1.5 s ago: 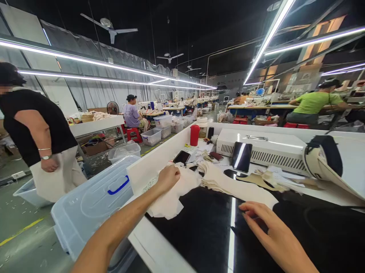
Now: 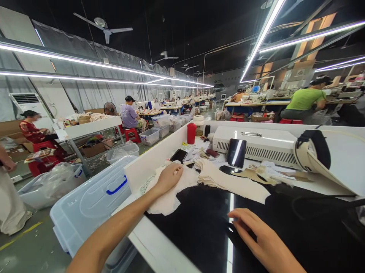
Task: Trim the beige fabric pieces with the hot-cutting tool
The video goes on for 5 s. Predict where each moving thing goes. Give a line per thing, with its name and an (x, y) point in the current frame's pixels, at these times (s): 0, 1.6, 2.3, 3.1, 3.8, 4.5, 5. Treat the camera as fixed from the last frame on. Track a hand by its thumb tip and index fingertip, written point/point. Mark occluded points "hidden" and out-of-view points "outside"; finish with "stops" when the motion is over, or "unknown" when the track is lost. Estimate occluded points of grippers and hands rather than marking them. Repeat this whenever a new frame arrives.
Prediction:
beige fabric piece: (170, 191) (219, 228) (219, 226) (248, 221) (238, 231) (229, 244) (220, 240)
left hand: (184, 169)/(183, 173) (230, 203)/(221, 210) (231, 202)/(220, 210) (240, 218)/(235, 221) (247, 259)/(246, 254) (238, 272)/outside outside

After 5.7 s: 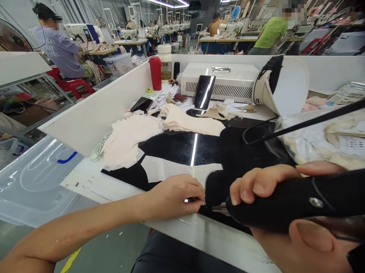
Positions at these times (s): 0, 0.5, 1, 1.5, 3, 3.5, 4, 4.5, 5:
beige fabric piece: (179, 171) (178, 171) (176, 169) (178, 169) (177, 170) (177, 169) (177, 169) (171, 176) (166, 176)
black corded hot-cutting tool: (302, 205) (273, 195) (272, 194) (271, 194) (277, 186) (278, 186) (283, 185) (354, 147) (362, 137)
left hand: (200, 200)/(203, 208) (203, 201)/(205, 208) (206, 197)/(202, 198) (202, 194)/(204, 202) (203, 197)/(201, 202) (201, 198)/(201, 204) (200, 201)/(204, 203) (206, 207)/(206, 208) (218, 185)/(217, 187)
right hand: (301, 213)/(288, 179) (270, 204)/(265, 169) (262, 201)/(285, 169) (259, 202)/(284, 169) (250, 188)/(273, 161) (260, 185)/(282, 161) (256, 186)/(276, 166) (288, 145)/(314, 133) (277, 147)/(294, 134)

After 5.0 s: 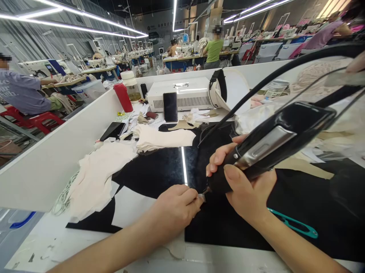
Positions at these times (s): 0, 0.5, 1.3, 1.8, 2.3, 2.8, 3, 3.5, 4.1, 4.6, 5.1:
black corded hot-cutting tool: (268, 146) (270, 143) (276, 144) (275, 150) (265, 162) (254, 171) (254, 171) (245, 158) (250, 158) (252, 160) (252, 165)
left hand: (199, 202)/(201, 202) (197, 202)/(198, 200) (194, 202)/(199, 198) (191, 202)/(197, 202) (183, 203)/(189, 204) (187, 205)/(194, 206) stops
right hand: (221, 162)/(235, 143) (220, 164)/(236, 144) (225, 161)/(237, 144) (223, 168)/(237, 148) (227, 173)/(242, 152) (226, 172)/(244, 152) (227, 173)/(245, 152) (216, 163)/(232, 145) (220, 161)/(236, 142) (221, 164)/(235, 146) (219, 170)/(233, 149)

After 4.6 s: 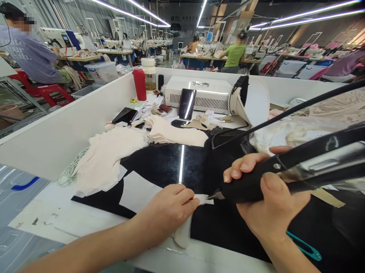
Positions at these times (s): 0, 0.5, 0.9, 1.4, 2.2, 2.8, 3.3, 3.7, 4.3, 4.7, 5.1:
beige fabric piece: (153, 194) (152, 195) (153, 194) (157, 193) (162, 197) (162, 198) (162, 201) (161, 199) (162, 196) (172, 198) (179, 200)
black corded hot-cutting tool: (294, 171) (294, 176) (298, 176) (306, 203) (324, 231) (283, 186) (289, 171) (278, 162) (264, 158) (297, 200) (299, 220)
left hand: (187, 201)/(195, 205) (188, 201)/(194, 206) (186, 200)/(196, 203) (168, 207)/(187, 209) (199, 227)/(191, 213) (211, 238)/(198, 208) (209, 236)/(198, 209) (205, 239)/(196, 208) (187, 220)/(193, 210) (166, 200)/(179, 197) (173, 199)/(179, 197)
right hand: (256, 168)/(269, 153) (253, 174)/(268, 156) (256, 174)/(271, 158) (266, 196)/(285, 175) (278, 222)/(294, 194) (248, 185)/(263, 164) (232, 174)/(246, 160) (222, 169)/(234, 155) (216, 171)/(230, 154) (271, 202)/(276, 171) (280, 225)/(280, 186)

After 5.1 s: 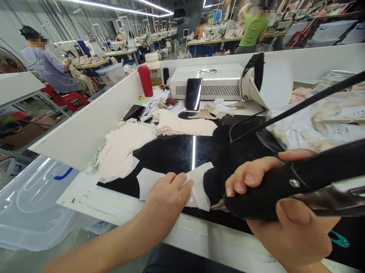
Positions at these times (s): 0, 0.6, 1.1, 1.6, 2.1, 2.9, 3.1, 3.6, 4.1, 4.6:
beige fabric piece: (188, 187) (177, 187) (176, 188) (174, 185) (173, 185) (172, 185) (171, 185) (174, 197) (183, 200) (183, 210)
black corded hot-cutting tool: (298, 188) (287, 192) (285, 192) (274, 192) (267, 189) (250, 170) (249, 167) (256, 180) (265, 181) (261, 179)
left hand: (183, 186)/(189, 184) (194, 203)/(196, 207) (201, 214)/(207, 210) (203, 213)/(204, 205) (198, 208)/(204, 204) (199, 209)/(205, 204) (201, 211)/(206, 203) (209, 227)/(209, 208) (203, 205)/(206, 206) (199, 200)/(201, 198)
right hand: (274, 191)/(283, 161) (263, 196)/(274, 165) (260, 192)/(274, 165) (259, 198)/(272, 168) (259, 191)/(276, 160) (234, 164)/(260, 143) (232, 165)/(256, 143) (239, 177)/(263, 153) (245, 180)/(265, 156) (245, 179)/(266, 157)

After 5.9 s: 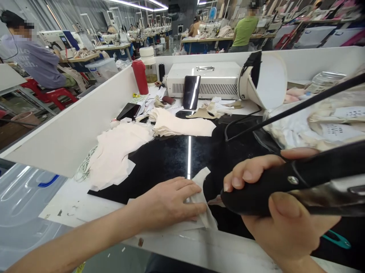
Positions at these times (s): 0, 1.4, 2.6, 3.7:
beige fabric piece: (185, 212) (182, 222) (184, 225) (176, 219)
black corded hot-cutting tool: (297, 187) (283, 178) (272, 167) (306, 119)
left hand: (200, 215)/(204, 206) (193, 187)/(208, 192) (182, 191)/(197, 199) (194, 186)/(197, 183)
right hand: (266, 184)/(284, 158) (252, 182)/(270, 154) (234, 161)/(257, 146) (241, 142)/(264, 124)

